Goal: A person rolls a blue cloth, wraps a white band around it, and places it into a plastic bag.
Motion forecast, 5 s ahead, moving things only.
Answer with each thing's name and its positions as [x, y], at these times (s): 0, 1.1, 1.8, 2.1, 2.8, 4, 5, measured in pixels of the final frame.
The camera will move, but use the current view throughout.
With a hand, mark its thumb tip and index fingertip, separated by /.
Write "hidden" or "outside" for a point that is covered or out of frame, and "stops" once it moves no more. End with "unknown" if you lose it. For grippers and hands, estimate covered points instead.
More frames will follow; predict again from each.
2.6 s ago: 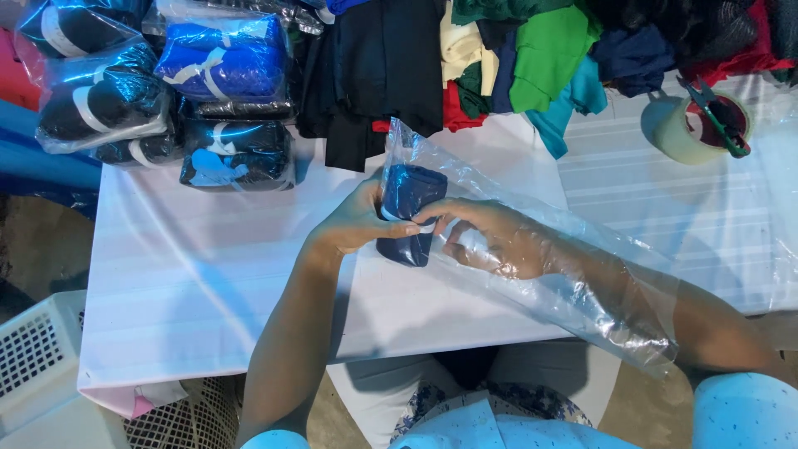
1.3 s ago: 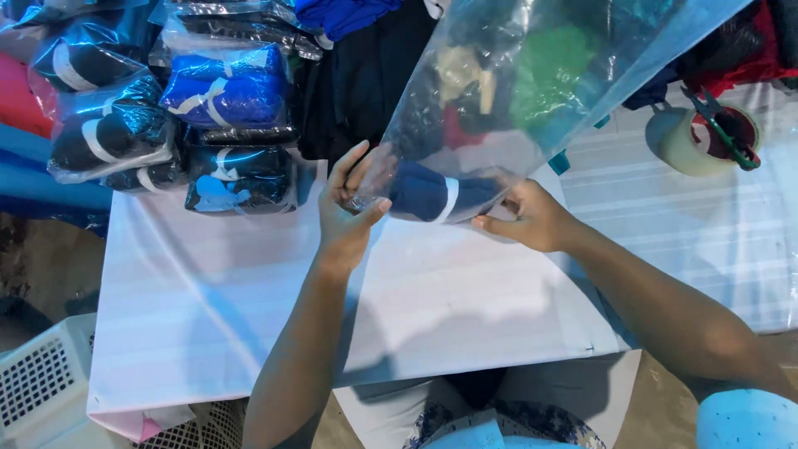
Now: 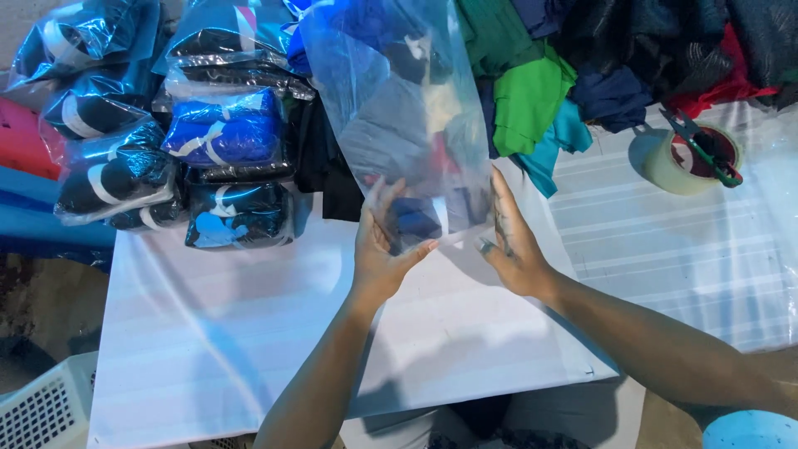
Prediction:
navy cloth roll with white band: [439, 216] [446, 218] [432, 227] [434, 232] [439, 224] stops
clear plastic bag: [405, 118] [421, 112] [429, 130] [431, 124] [441, 123] [430, 126] [434, 138]
left hand: [439, 242]/[380, 177] [436, 233]/[412, 199] [436, 237]/[418, 208] [430, 233]/[419, 217] [401, 232]/[391, 189] [423, 226]/[412, 216] [370, 206]/[404, 212]
right hand: [477, 242]/[491, 166] [502, 206]/[510, 188] [459, 245]/[483, 166] [468, 268]/[475, 210] [492, 207]/[472, 168] [477, 206]/[481, 185] [498, 183]/[480, 202]

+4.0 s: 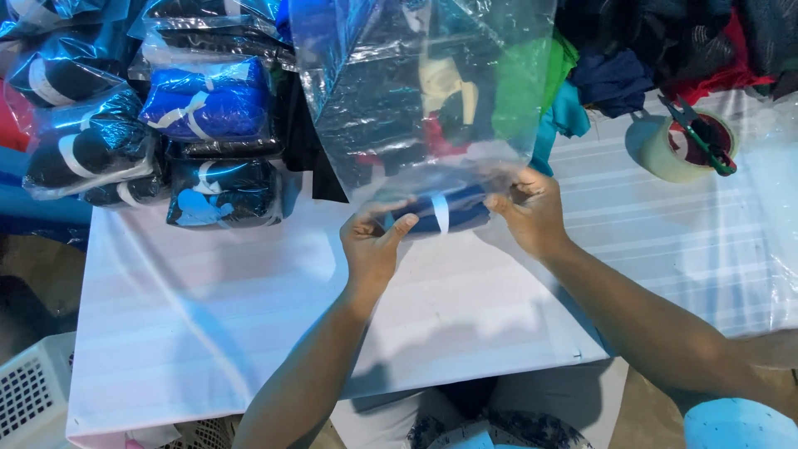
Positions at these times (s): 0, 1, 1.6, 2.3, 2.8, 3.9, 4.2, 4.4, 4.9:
navy cloth roll with white band: [439, 212] [439, 213] [442, 223] [442, 226] [445, 200] [443, 245] [444, 244] [445, 243] [443, 227]
clear plastic bag: [430, 106] [434, 118] [432, 127] [431, 128] [439, 137] [432, 179] [428, 181] [430, 180] [435, 171]
left hand: [420, 211]/[409, 200] [366, 188]/[401, 196] [371, 187]/[405, 196] [370, 193]/[388, 194] [374, 199]/[391, 188] [384, 201]/[391, 219] [386, 214]/[379, 241] [391, 209]/[381, 237] [379, 207]/[387, 201]
right hand: [476, 191]/[480, 170] [499, 167]/[479, 187] [500, 170]/[483, 184] [494, 173]/[488, 187] [531, 160]/[525, 165] [492, 197]/[485, 213] [486, 206]/[480, 209] [486, 202]/[477, 204] [496, 202]/[489, 198]

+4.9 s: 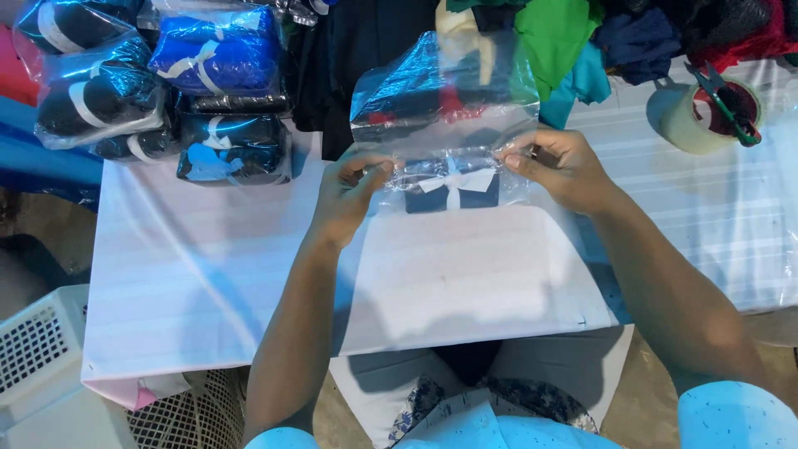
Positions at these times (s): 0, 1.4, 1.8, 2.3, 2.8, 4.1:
navy cloth roll with white band: [451, 186] [455, 178] [455, 179] [455, 178] [455, 174] [456, 166]
clear plastic bag: [445, 127] [456, 141] [454, 142] [452, 138] [452, 141] [459, 169]
left hand: [387, 163]/[395, 158] [409, 171]/[409, 175] [404, 172]/[410, 175] [409, 167]/[395, 146] [409, 179]/[406, 148] [402, 184]/[418, 160]
right hand: [506, 161]/[499, 158] [495, 170]/[495, 167] [494, 164]/[488, 158] [492, 160]/[496, 154] [499, 172]/[505, 166] [501, 185]/[512, 181]

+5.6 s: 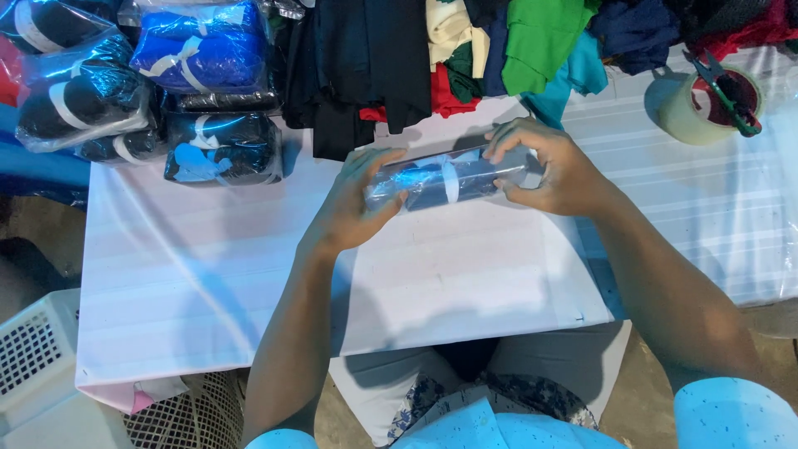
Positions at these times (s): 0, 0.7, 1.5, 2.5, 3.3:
navy cloth roll with white band: [449, 178] [443, 167] [447, 165] [439, 168] [427, 203]
clear plastic bag: [451, 178] [451, 171] [439, 164] [435, 169] [432, 203]
left hand: [403, 195]/[403, 158] [400, 198]/[407, 155] [466, 231]/[465, 218] [456, 275]/[469, 222] [398, 230]/[411, 179]
right hand: [494, 180]/[495, 166] [485, 199]/[488, 179] [459, 190]/[448, 153] [438, 190]/[414, 146] [440, 230]/[416, 199]

